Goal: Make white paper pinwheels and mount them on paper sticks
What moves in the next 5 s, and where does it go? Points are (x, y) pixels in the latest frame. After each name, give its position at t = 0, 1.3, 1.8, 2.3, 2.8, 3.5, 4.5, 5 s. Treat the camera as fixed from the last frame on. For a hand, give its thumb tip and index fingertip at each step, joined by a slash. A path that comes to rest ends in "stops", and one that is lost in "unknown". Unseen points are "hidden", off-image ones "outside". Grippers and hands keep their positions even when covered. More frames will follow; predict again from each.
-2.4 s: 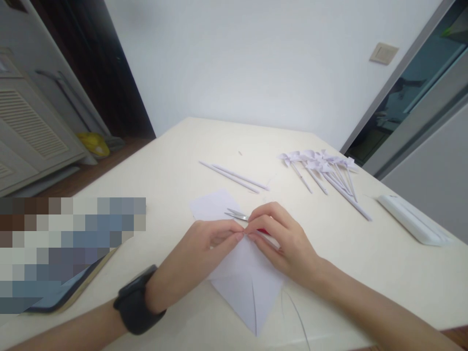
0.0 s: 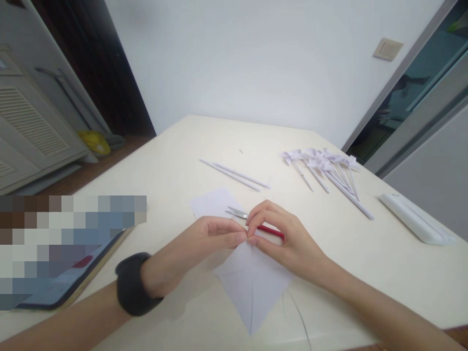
white paper square with diagonal cuts: (253, 273) (249, 246) (255, 246) (256, 259) (252, 258) (253, 271) (262, 268) (261, 267)
left hand: (249, 234)/(251, 246) (233, 211)/(230, 223) (244, 226)/(243, 224) (246, 235)/(246, 236) (243, 235)/(252, 226) (249, 231)/(253, 240) (248, 238)/(247, 253) (248, 235)/(254, 242)
right hand: (253, 239)/(252, 240) (261, 222)/(261, 219) (261, 219)/(261, 221) (257, 226)/(257, 217) (262, 224)/(263, 223) (258, 233)/(253, 235) (255, 238)/(250, 238) (256, 235)/(254, 234)

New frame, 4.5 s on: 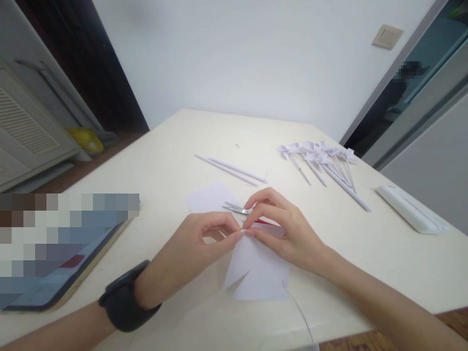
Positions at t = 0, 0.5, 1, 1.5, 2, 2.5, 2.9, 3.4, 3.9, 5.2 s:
white paper square with diagonal cuts: (259, 262) (258, 262) (256, 271) (252, 243) (235, 253) (252, 256) (255, 267) (256, 266) (256, 264) (260, 257)
left hand: (244, 233)/(243, 248) (244, 230)/(251, 237) (246, 239)/(245, 243) (233, 219)/(230, 228) (233, 205)/(242, 217) (242, 222)/(239, 228) (247, 234)/(246, 236) (246, 226)/(246, 236) (247, 231)/(244, 242) (244, 230)/(247, 239)
right hand: (251, 233)/(246, 233) (252, 230)/(250, 229) (248, 241)/(250, 229) (262, 215)/(259, 210) (255, 219)/(256, 223) (257, 216)/(257, 221) (253, 226)/(248, 226) (257, 226)/(245, 231) (257, 230)/(250, 234) (250, 230)/(249, 229)

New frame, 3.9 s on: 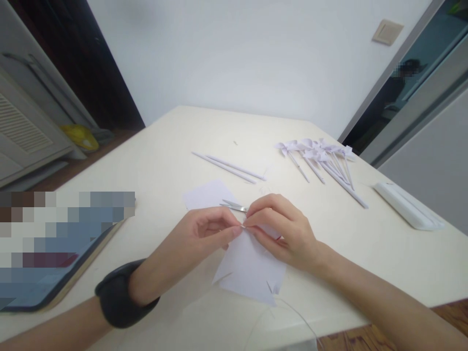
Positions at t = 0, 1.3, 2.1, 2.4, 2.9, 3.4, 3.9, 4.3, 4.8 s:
white paper square with diagonal cuts: (254, 261) (258, 254) (261, 253) (267, 243) (245, 242) (247, 216) (257, 211) (242, 274) (224, 284)
left hand: (245, 228)/(242, 239) (242, 228)/(245, 236) (244, 232)/(233, 243) (243, 226)/(232, 238) (226, 205)/(221, 215) (223, 199)/(225, 200) (231, 207)/(228, 210) (235, 212)/(240, 227) (242, 228)/(245, 237)
right hand: (255, 227)/(248, 231) (248, 228)/(247, 226) (248, 237)/(249, 224) (265, 203)/(261, 201) (263, 204)/(266, 211) (268, 196)/(270, 204) (272, 205)/(277, 210) (262, 214)/(252, 222) (243, 232)/(247, 233)

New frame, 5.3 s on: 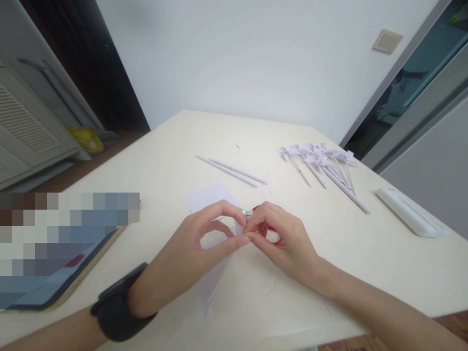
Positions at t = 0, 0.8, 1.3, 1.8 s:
white paper square with diagonal cuts: (217, 268) (221, 279) (219, 270) (230, 292)

